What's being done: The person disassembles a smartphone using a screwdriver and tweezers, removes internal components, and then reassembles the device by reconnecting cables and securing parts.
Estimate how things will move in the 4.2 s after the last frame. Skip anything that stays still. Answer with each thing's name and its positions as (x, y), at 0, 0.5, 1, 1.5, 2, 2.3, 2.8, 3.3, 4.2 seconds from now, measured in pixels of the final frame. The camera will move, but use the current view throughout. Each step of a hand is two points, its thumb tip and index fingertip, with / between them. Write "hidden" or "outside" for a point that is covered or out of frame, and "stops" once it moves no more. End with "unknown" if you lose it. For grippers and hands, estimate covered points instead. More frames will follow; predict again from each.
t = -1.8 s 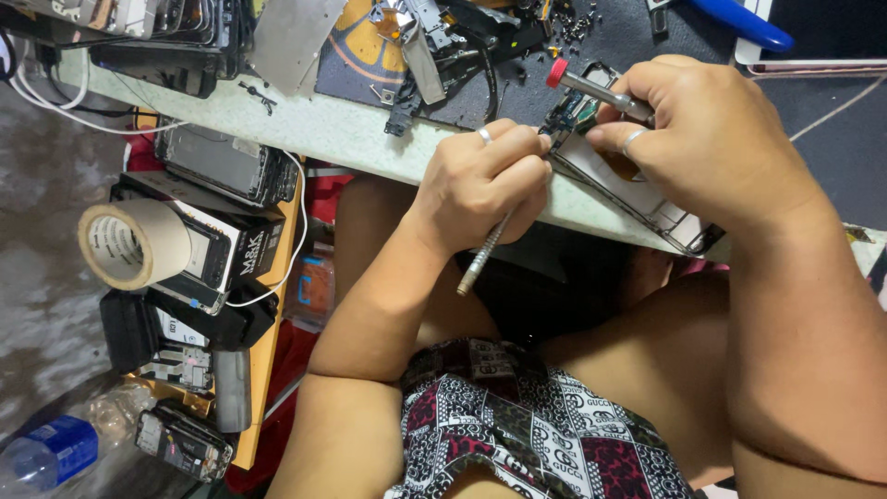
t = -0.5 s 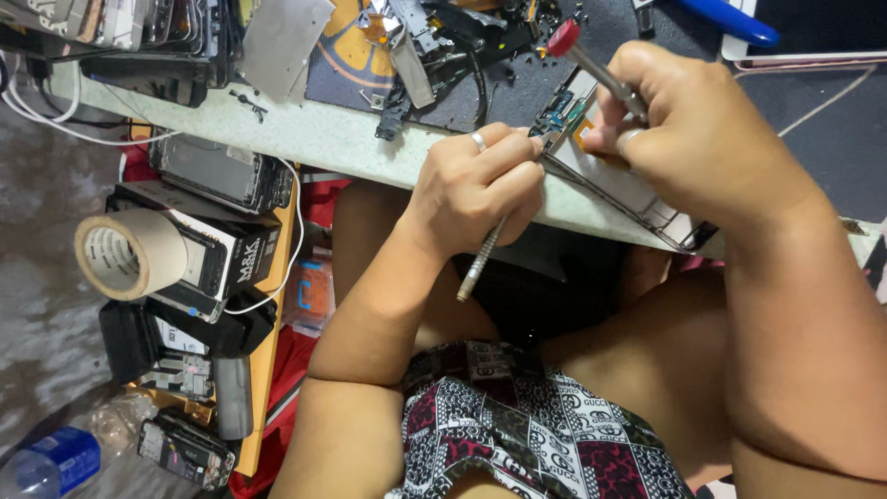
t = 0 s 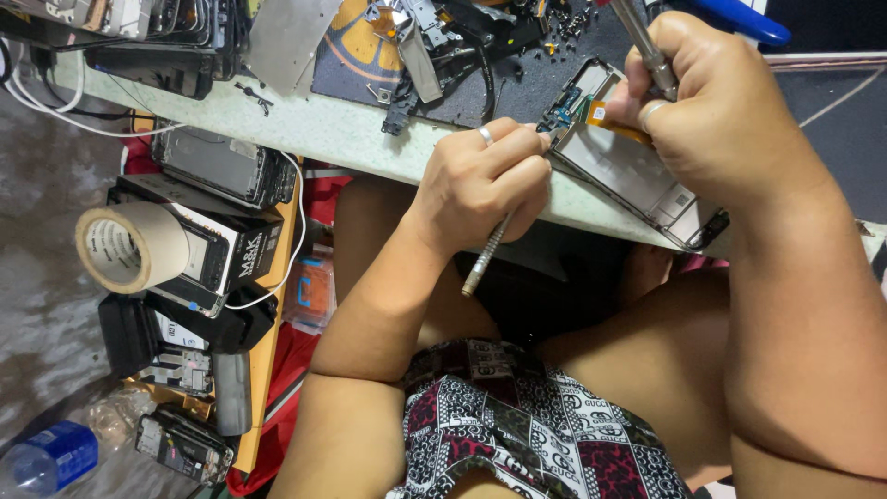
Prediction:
red-capped screwdriver: (654, 61) (641, 78) (671, 94) (692, 93) (661, 128) (647, 116) (648, 95) (718, 42) (782, 53)
silver precision knife: (493, 241) (502, 246) (515, 252) (514, 251) (516, 252) (515, 252) (508, 255) (512, 256) (496, 228)
opened smartphone chassis: (632, 157) (642, 157) (639, 149) (637, 143) (633, 147) (633, 150) (638, 156) (650, 162) (639, 152)
orange flex ribbon cable: (621, 128) (615, 142) (627, 153) (639, 149) (614, 175) (622, 164) (622, 151) (641, 119) (518, 17)
left hand: (539, 175)/(525, 178) (547, 177)/(529, 182) (563, 188)/(548, 179) (550, 183)/(541, 183) (550, 190)/(544, 181) (553, 185)/(544, 180) (557, 187)/(544, 182) (558, 188)/(543, 187) (540, 171)/(534, 170)
right hand: (637, 107)/(633, 90) (636, 135)/(644, 129) (669, 148)/(666, 137) (683, 148)/(679, 136) (655, 158)/(644, 161) (658, 157)/(631, 143) (639, 143)/(637, 126) (668, 98)/(685, 73) outside/(766, 61)

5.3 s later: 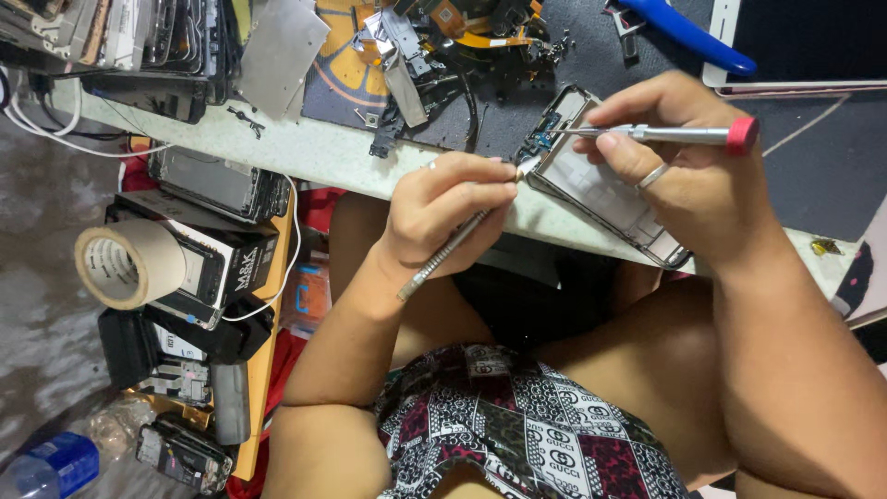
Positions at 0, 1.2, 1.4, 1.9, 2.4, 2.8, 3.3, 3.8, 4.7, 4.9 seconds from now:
silver precision knife: (463, 233) (466, 242) (467, 253) (466, 248) (487, 253) (470, 245) (468, 253) (534, 220) (449, 165) (436, 150)
tiny square phone component: hidden hidden hidden hidden hidden hidden hidden hidden (467, 65) (500, 74)
left hand: (504, 196)/(509, 187) (505, 191)/(510, 185) (508, 193)/(512, 187) (510, 194)/(515, 187) (517, 220)/(507, 220) (508, 195)/(513, 189) (506, 179)/(521, 155) (540, 152)/(535, 149) (471, 67)/(445, 75) (456, 52)/(442, 48)
right hand: (606, 141)/(604, 125) (593, 137)/(606, 135) (596, 137)/(607, 136) (595, 136)/(609, 135) (595, 138)/(608, 129) (596, 138)/(605, 130) (600, 138)/(610, 130) (599, 137)/(606, 127) (608, 121)/(615, 114) (606, 121)/(613, 112)

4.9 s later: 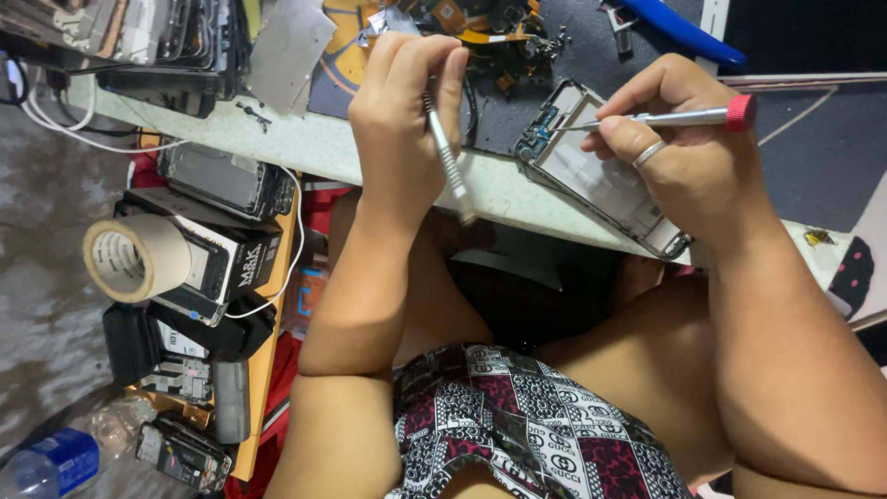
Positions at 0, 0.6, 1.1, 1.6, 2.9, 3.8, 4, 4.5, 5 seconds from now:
red-capped screwdriver: (654, 119) (649, 123) (654, 122) (653, 125) (646, 130) (617, 106) (623, 112) (624, 114) (616, 130)
silver precision knife: (443, 147) (421, 216) (459, 211) (477, 226) (527, 261) (527, 249) (525, 249) (498, 241) (522, 263)
opened smartphone chassis: (606, 172) (606, 172) (606, 172) (606, 172) (606, 172) (615, 148) (617, 149) (618, 153) (607, 166)
left hand: (465, 53)/(451, 48) (466, 194)/(503, 142) (522, 167)/(517, 151) (519, 195)/(516, 179) (537, 198)/(542, 186) (540, 202)/(541, 190) (544, 202)/(544, 190) (535, 187)/(530, 189) (540, 207)/(539, 197)
right hand: (608, 122)/(615, 113) (599, 125)/(609, 120) (600, 126)/(612, 121) (598, 128)/(610, 121) (595, 135)/(606, 121) (579, 113)/(560, 89) (583, 122)/(564, 92) (577, 125)/(563, 102) (575, 138)/(560, 110)

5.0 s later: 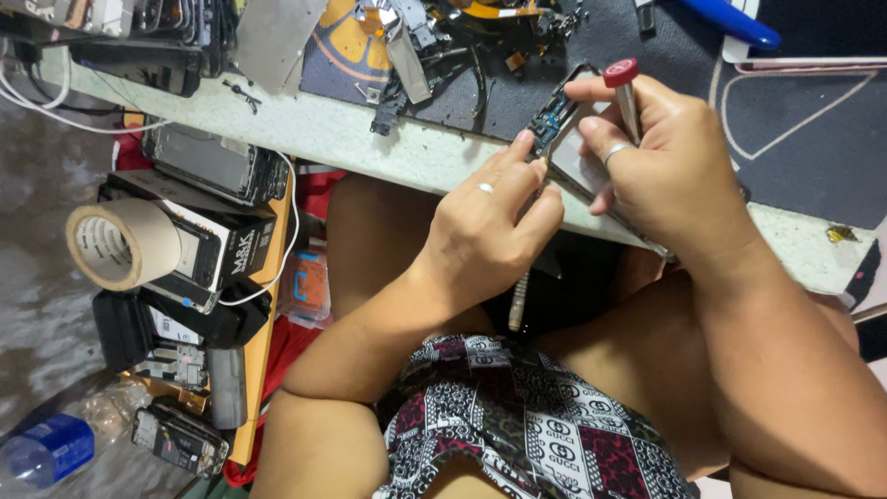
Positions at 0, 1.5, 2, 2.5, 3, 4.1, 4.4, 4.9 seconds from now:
red-capped screwdriver: (631, 116) (623, 100) (602, 136) (602, 144) (650, 106) (641, 116) stops
silver precision knife: (528, 256) (534, 238) (465, 211) (464, 210) (473, 218) (488, 202) (496, 266) (488, 226)
left hand: (548, 197)/(548, 187) (550, 183)/(547, 181) (507, 170)/(502, 163) (511, 167)/(505, 162) (514, 172)/(511, 164) (513, 181)/(520, 171) (519, 222)/(512, 219) (514, 188)/(526, 170)
right hand: (587, 125)/(571, 94) (566, 125)/(570, 88) (546, 177)/(570, 139) (564, 164)/(571, 148) (594, 110)/(601, 111) (587, 124)/(589, 96) (589, 126)/(591, 114) (593, 129)/(598, 121)

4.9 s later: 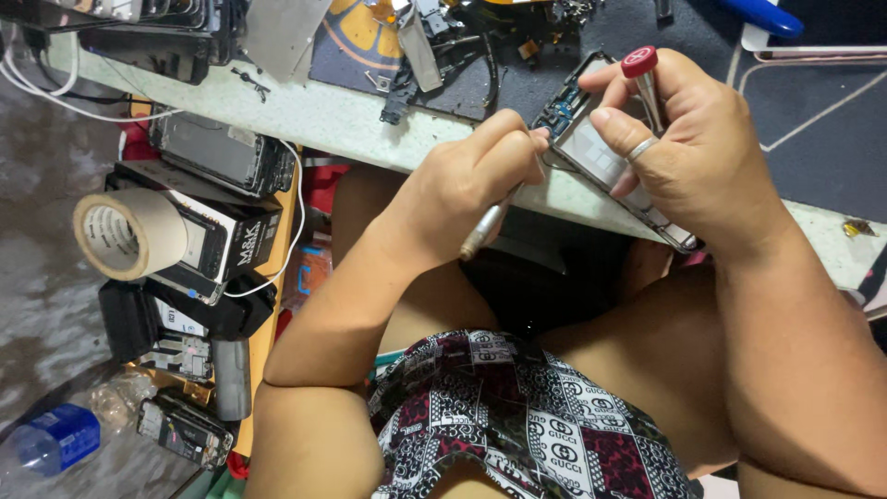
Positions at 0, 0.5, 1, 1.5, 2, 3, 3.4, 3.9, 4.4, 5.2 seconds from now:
red-capped screwdriver: (651, 105) (653, 105) (656, 99) (639, 138) (623, 94) (612, 88) (612, 87) (613, 80) (613, 79) (620, 99)
silver precision knife: (493, 213) (505, 245) (467, 210) (534, 218) (546, 221) (556, 215) (556, 217) (555, 217) (553, 217) (457, 226)
opened smartphone chassis: (621, 152) (619, 155) (623, 153) (626, 169) (612, 179) (609, 184) (608, 182) stops
left hand: (519, 175)/(532, 157) (536, 199)/(528, 197) (529, 171)/(501, 169) (555, 166)/(555, 154) (563, 168)/(546, 176) (572, 167)/(559, 178) (569, 163)/(559, 173) (570, 160)/(557, 173) (570, 157)/(557, 173) (498, 176)/(492, 175)
right hand: (600, 114)/(605, 106) (599, 114)/(605, 103) (598, 113)/(601, 99) (587, 152)/(579, 108) (590, 102)/(593, 75) (582, 102)/(582, 87) (584, 102)/(576, 88) (578, 96)/(576, 78) (580, 95)/(573, 75) (581, 109)/(596, 84)

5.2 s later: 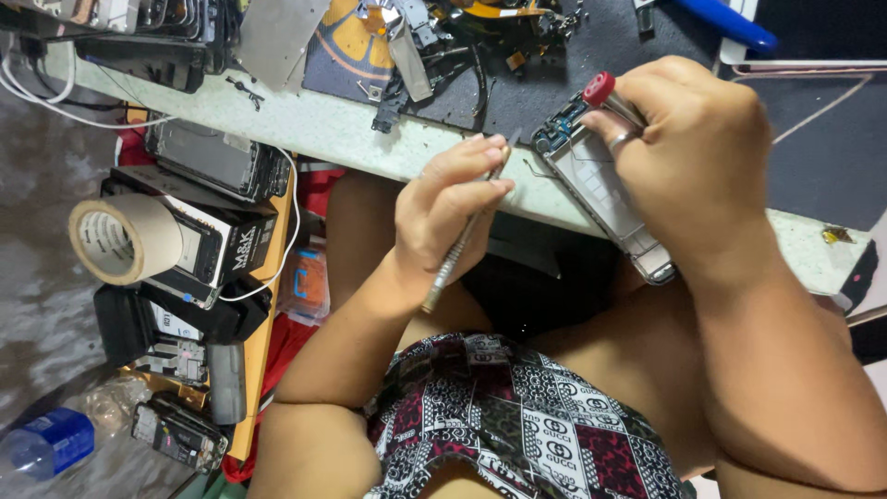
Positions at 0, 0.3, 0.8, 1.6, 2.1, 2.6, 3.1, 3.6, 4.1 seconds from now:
red-capped screwdriver: (625, 111) (633, 140) (635, 130) (687, 120) (669, 127) (670, 127) (668, 127) (661, 123) (656, 121)
silver precision knife: (466, 230) (491, 230) (499, 191) (486, 184) (520, 250) (507, 240) (532, 258) (543, 253) (542, 251)
opened smartphone chassis: (607, 187) (614, 184) (598, 220) stops
small blue circuit board: (560, 126) (560, 126) (560, 126) (560, 126) (560, 126) (560, 126) (560, 126) (560, 126) (594, 133)
left hand: (506, 182)/(501, 181) (533, 193)/(515, 179) (550, 179)/(517, 160) (546, 173)/(512, 159) (555, 202)/(528, 210) (548, 199)/(522, 206) (556, 209)/(533, 225) (563, 205)/(557, 210) (558, 193)/(565, 173)
right hand: (588, 119)/(602, 96) (587, 173)/(609, 126) (589, 166)/(614, 133) (630, 119)/(627, 109) (615, 149)/(615, 116) (613, 149)/(615, 116) (614, 151)/(616, 118) (609, 147)/(615, 115) (606, 149)/(614, 117)

